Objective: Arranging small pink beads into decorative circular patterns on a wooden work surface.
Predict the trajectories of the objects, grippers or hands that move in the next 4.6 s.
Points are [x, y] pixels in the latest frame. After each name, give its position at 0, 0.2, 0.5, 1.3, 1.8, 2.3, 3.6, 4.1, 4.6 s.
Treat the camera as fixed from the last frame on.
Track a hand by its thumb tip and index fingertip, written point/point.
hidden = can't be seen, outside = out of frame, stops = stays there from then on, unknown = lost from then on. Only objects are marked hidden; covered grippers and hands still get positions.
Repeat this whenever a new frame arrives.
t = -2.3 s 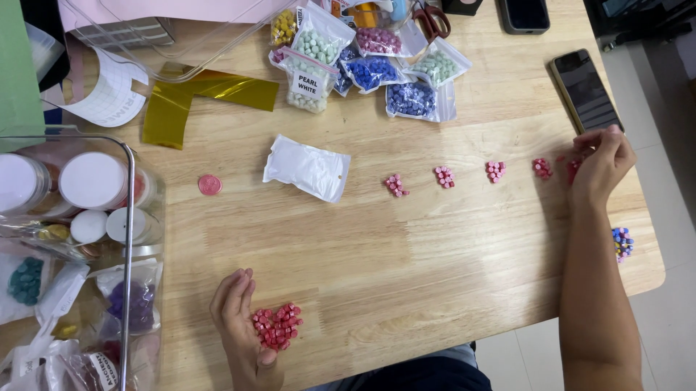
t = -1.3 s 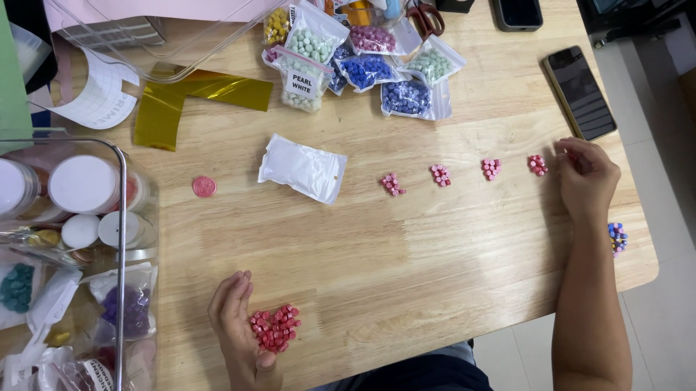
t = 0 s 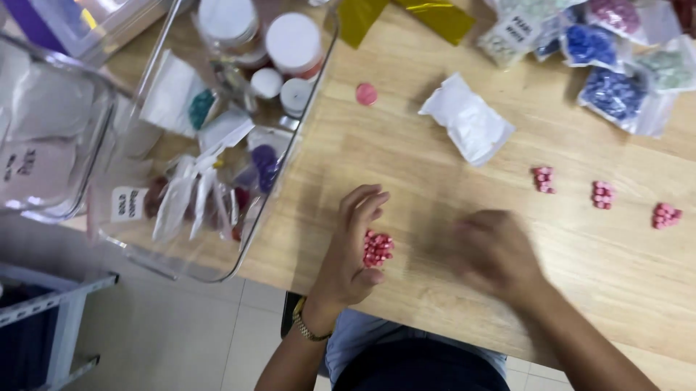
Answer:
large pile of pink-red beads: [376, 249] [373, 256] [366, 246] [401, 244] [395, 243] stops
left hand: [380, 292]/[388, 196] [361, 280]/[378, 194] [318, 259]/[351, 190] [392, 285]/[406, 209] [376, 289]/[396, 211] [398, 297]/[404, 213] stops
right hand: [455, 272]/[460, 229] [370, 277]/[371, 235] [366, 250]/[368, 233] [429, 247]/[420, 235] [423, 246]/[420, 234] [433, 238]/[424, 224] [437, 228]/[435, 217] [419, 235]/[412, 223] [433, 227]/[429, 212]

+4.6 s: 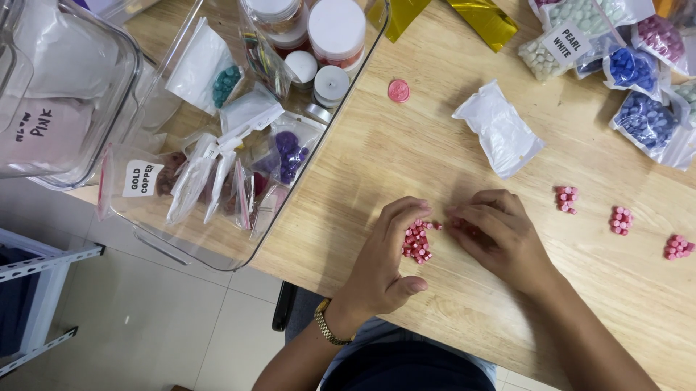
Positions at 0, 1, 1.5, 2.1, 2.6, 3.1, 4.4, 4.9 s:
small cluster of pink beads: [465, 227] [466, 227] hidden hidden hidden hidden [630, 284] hidden
left hand: [427, 297]/[431, 210] [427, 294]/[430, 209] [422, 288]/[425, 203] [424, 287]/[426, 203] [424, 291]/[428, 205] [424, 272]/[425, 201] [423, 274]/[421, 202] [429, 279]/[424, 206]
right hand: [451, 228]/[449, 213] [449, 226]/[447, 214] [424, 225]/[416, 221] [421, 224]/[417, 217] [429, 223]/[427, 219] [442, 216]/[438, 207] [621, 265]/[624, 274] [582, 263]/[587, 272]

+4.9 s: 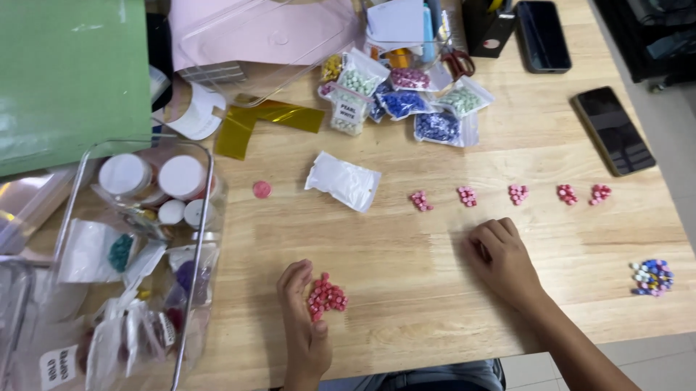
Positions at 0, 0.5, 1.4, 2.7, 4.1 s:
right hand: [465, 243]/[473, 248] [405, 241]/[417, 246] [411, 248]/[421, 248] [472, 228]/[482, 237] [582, 223]/[589, 226]

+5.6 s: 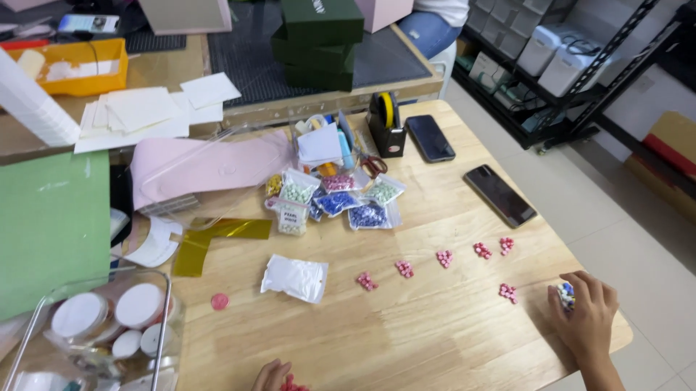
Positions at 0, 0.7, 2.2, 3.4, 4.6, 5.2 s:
left hand: [290, 381]/[292, 366] [319, 388]/[321, 377] outside/[256, 368] outside/[263, 370] outside/[247, 380] outside/[244, 382]
right hand: [550, 291]/[560, 279] outside outside/[305, 384] [324, 364]/[313, 356] [310, 375]/[300, 363] [283, 388]/[272, 378]

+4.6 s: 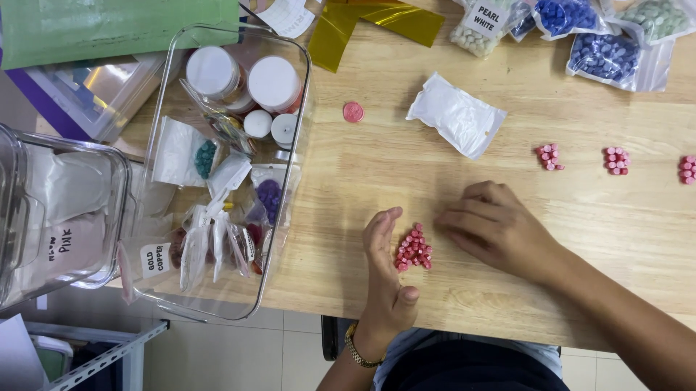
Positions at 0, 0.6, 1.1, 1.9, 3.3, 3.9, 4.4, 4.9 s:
large pile of pink-red beads: [413, 250] [413, 250] [413, 250] [413, 250] [413, 250] [413, 250] [413, 250] [399, 247]
left hand: [411, 294]/[387, 215] [405, 293]/[381, 215] [409, 290]/[383, 216] [405, 290]/[380, 214] [399, 296]/[382, 215] [395, 292]/[372, 214] [401, 292]/[382, 214] [395, 288]/[394, 207]
right hand: [445, 233]/[439, 217] [415, 235]/[405, 219] [435, 221]/[424, 206] [420, 231]/[411, 217] [438, 224]/[431, 216] [515, 200]/[528, 203] [601, 219]/[613, 219] [416, 256]/[409, 237]

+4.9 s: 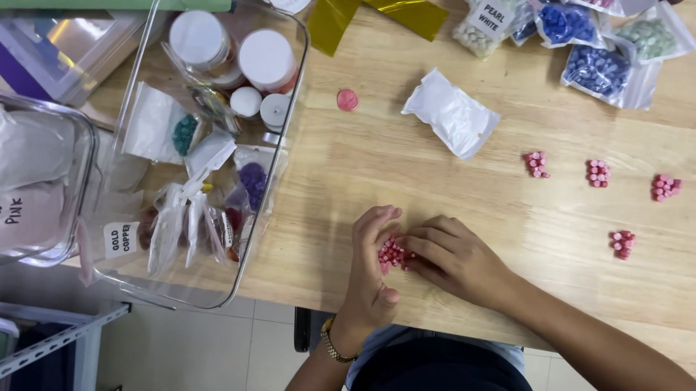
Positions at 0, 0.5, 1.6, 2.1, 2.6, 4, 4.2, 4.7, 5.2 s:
large pile of pink-red beads: [394, 253] [355, 255] stops
left hand: [390, 297]/[390, 211] [386, 295]/[388, 212] [379, 295]/[381, 211] [366, 299]/[367, 211] [368, 299]/[369, 211] [364, 296]/[366, 211] stops
right hand: [406, 261]/[401, 241] [424, 243]/[419, 225] [425, 230]/[419, 222] [380, 251]/[369, 235] [382, 243]/[376, 228] [394, 268]/[385, 252] [392, 267]/[384, 254] [422, 231]/[416, 220] [386, 259]/[372, 251]

